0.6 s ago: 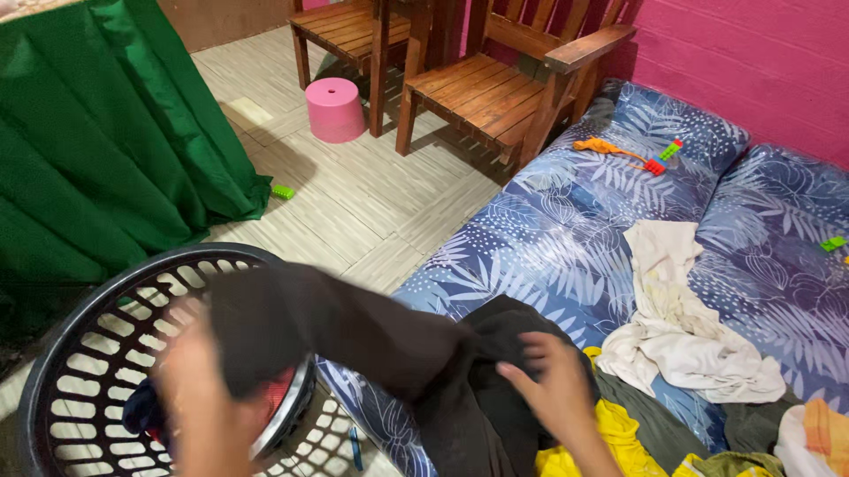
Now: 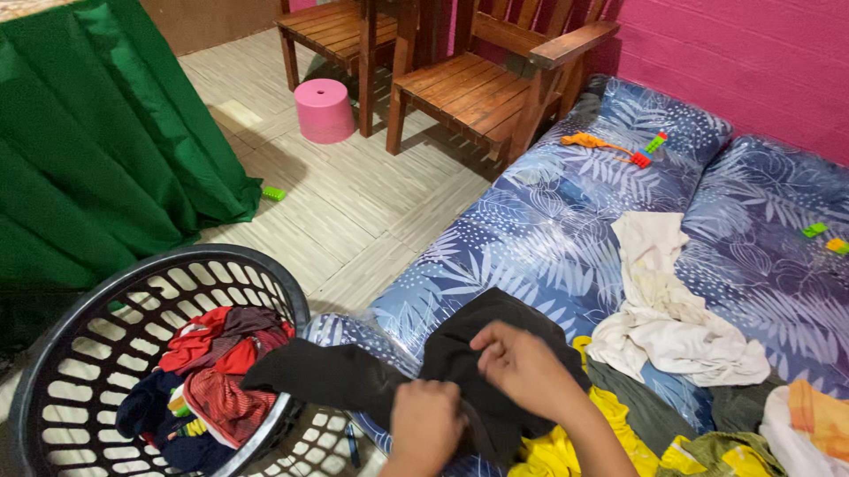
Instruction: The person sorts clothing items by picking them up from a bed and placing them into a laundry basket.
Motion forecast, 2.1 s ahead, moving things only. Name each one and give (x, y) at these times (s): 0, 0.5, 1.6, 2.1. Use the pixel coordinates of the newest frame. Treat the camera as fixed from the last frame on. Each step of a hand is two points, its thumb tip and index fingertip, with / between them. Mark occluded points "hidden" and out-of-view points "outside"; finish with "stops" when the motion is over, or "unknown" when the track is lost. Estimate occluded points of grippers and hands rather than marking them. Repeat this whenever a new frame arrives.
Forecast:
black garment: (444, 371) (406, 371) (413, 377) (456, 407)
left hand: (464, 428)/(454, 391) (266, 306)/(283, 298) (369, 333)/(393, 323) (451, 345)/(450, 349)
right hand: (484, 368)/(477, 343) (540, 363)/(528, 334) (478, 375)/(470, 357) (492, 341)/(470, 343)

